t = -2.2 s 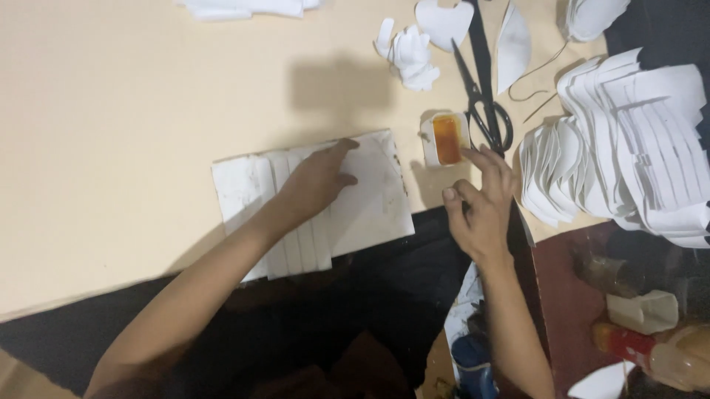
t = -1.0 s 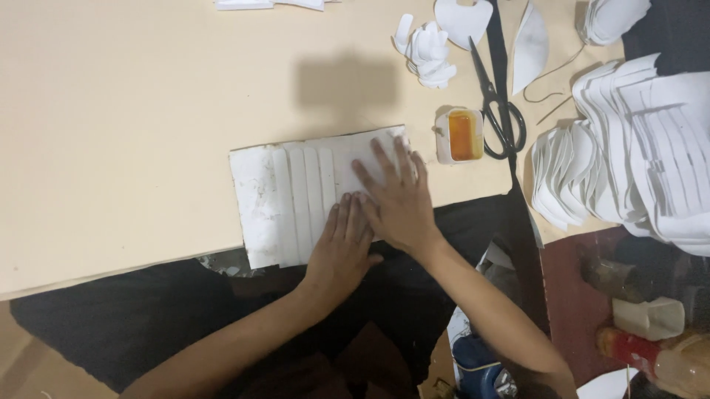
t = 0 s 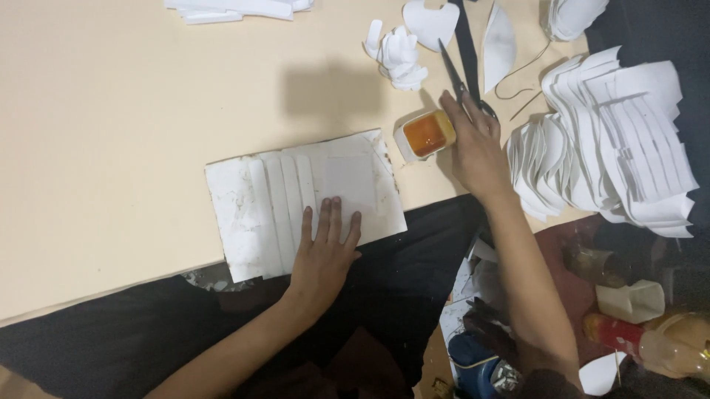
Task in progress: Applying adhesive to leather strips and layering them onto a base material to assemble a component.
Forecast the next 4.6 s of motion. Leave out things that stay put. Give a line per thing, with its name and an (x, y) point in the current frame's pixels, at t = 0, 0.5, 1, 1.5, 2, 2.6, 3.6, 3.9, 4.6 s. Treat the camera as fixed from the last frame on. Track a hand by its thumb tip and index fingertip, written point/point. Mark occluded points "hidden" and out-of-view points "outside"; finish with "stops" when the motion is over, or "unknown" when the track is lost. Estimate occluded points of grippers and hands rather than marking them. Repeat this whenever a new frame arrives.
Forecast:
small square tub of amber glue: (427, 134) (423, 119) stops
left hand: (357, 256)/(357, 217) (353, 251)/(356, 216) (357, 253)/(356, 215) (357, 247)/(355, 213) (353, 249)/(354, 214) (352, 246)/(354, 214) (343, 263)/(337, 228) (342, 262)/(336, 225) (330, 259)/(328, 237)
right hand: (460, 145)/(448, 100) (423, 155)/(460, 85) (393, 144)/(411, 125) (426, 163)/(435, 148) (371, 194)/(358, 166) (373, 221)/(361, 207) (341, 215)/(331, 179) (344, 211)/(327, 175) (374, 231)/(357, 195)

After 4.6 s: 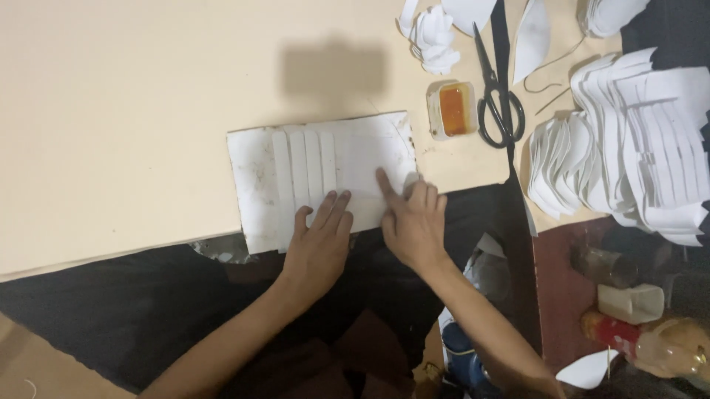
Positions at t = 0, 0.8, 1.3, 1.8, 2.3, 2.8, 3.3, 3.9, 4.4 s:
left hand: (347, 238)/(347, 216) (342, 231)/(345, 215) (303, 214)/(319, 203) (311, 215)/(329, 199) (322, 218)/(341, 199) (328, 220)/(341, 198) stops
right hand: (393, 214)/(380, 176) (376, 231)/(369, 187) (345, 224)/(341, 179) (367, 229)/(364, 182) (387, 231)/(379, 193) (414, 199)/(413, 196) (428, 126)/(438, 116) (411, 181)/(415, 169) (347, 177)/(353, 144)

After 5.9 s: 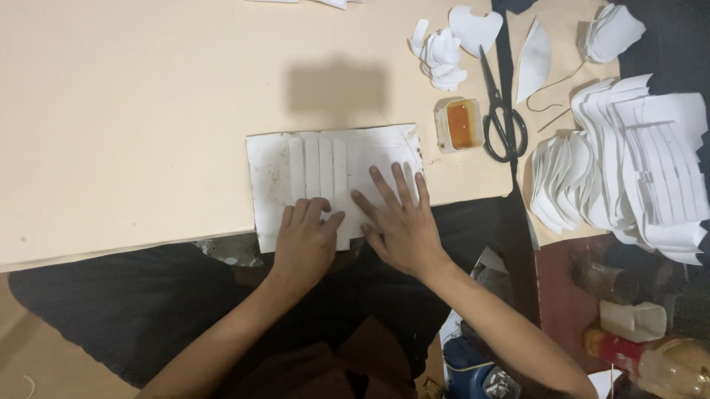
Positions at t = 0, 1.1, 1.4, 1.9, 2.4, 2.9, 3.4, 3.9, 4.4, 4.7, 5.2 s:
thin white backing patch: (375, 170) (375, 170) (375, 170) (375, 170) (375, 170) (390, 180) (392, 189) (345, 199) (319, 209) (319, 193) (319, 168)
left hand: (327, 223)/(340, 216) (336, 221)/(351, 204) (335, 219)/(350, 204) (331, 206)/(345, 194) (356, 155)/(350, 140) (383, 155)/(379, 154) (353, 190)/(352, 199) (291, 215)/(301, 203) (283, 208)/(284, 210) (281, 188)/(277, 191) (293, 167)/(289, 163)
right hand: (363, 226)/(352, 192) (401, 184)/(397, 151) (407, 212)/(401, 180) (373, 227)/(367, 194) (399, 232)/(394, 211) (401, 221)/(422, 203) (422, 212)/(444, 212) (381, 225)/(437, 187) (349, 216)/(386, 173) (349, 202)/(384, 161) (343, 177)/(382, 141)

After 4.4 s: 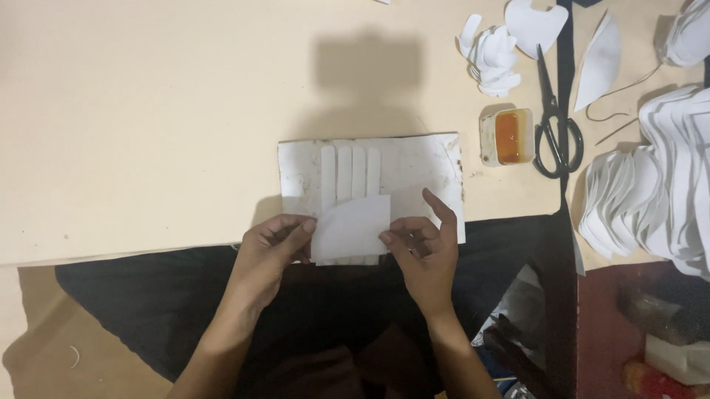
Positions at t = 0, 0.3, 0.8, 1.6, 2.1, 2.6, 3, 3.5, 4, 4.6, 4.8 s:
white slitted leather strip panel: (351, 186) (351, 186) (351, 186) (351, 186) (351, 186) (351, 186) (351, 186) (351, 186) (347, 177) (349, 79) outside
thin white backing patch: (352, 228) (352, 211) (354, 183) (350, 166) (350, 169) (349, 173) (349, 176) (348, 181) hidden hidden hidden
left hand: (314, 226)/(314, 225) (313, 205)/(309, 203) (326, 181)/(322, 176) (320, 165)/(316, 165) (318, 172)/(287, 158) (268, 234)/(241, 214) (295, 260)/(279, 239) (341, 264)/(370, 236) (311, 150)/(339, 131) (262, 42)/(298, 42) outside
right hand: (383, 237)/(426, 194) (384, 222)/(424, 180) (378, 193)/(423, 157) (374, 171)/(409, 144) (382, 172)/(414, 141) (271, 162)/(289, 96) (298, 164)/(321, 98) (354, 157)/(380, 95) (471, 184)/(459, 146) (407, 70)/(459, 36) outside

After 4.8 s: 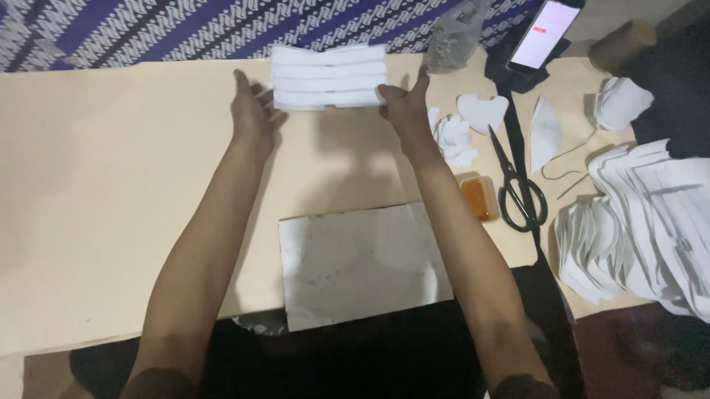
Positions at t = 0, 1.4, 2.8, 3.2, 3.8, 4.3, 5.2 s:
left hand: (234, 72)/(264, 83) (464, 232)/(471, 181) (466, 230)/(463, 178) (467, 227)/(466, 178) stops
right hand: (382, 85)/(423, 68) (497, 260)/(488, 230) (483, 251)/(479, 231) (471, 257)/(480, 221) (501, 250)/(521, 226) (468, 235)/(478, 199) (499, 228)/(490, 208)

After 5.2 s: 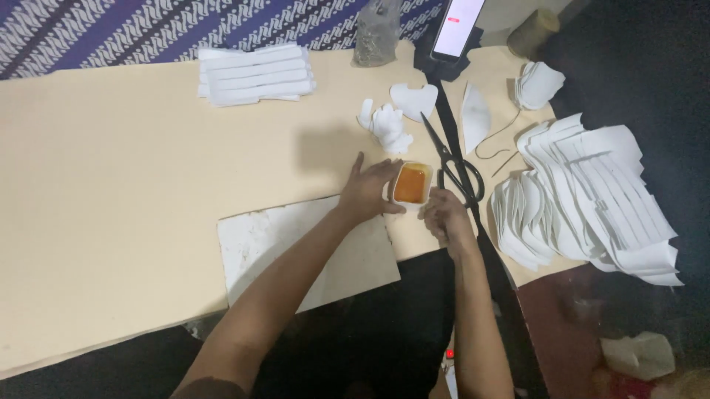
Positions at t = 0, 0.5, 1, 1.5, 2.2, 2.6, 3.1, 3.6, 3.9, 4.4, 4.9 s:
left hand: (407, 211)/(405, 162) (409, 212)/(408, 165) (404, 208)/(397, 182) (388, 204)/(393, 195) (344, 256)/(350, 233) (346, 246)/(361, 265) (346, 274)/(345, 232) (352, 238)/(356, 198) (340, 287)/(374, 265) (311, 292)/(319, 298) (370, 335)/(361, 358)
right hand: (432, 204)/(425, 188) (434, 212)/(426, 179) (410, 212)/(409, 210) (417, 214)/(424, 218) (375, 275)/(369, 245) (365, 285)/(336, 259) (355, 309)/(334, 261) (357, 303)/(351, 275) (381, 292)/(344, 267) (345, 350)/(320, 299) (400, 327)/(337, 269)

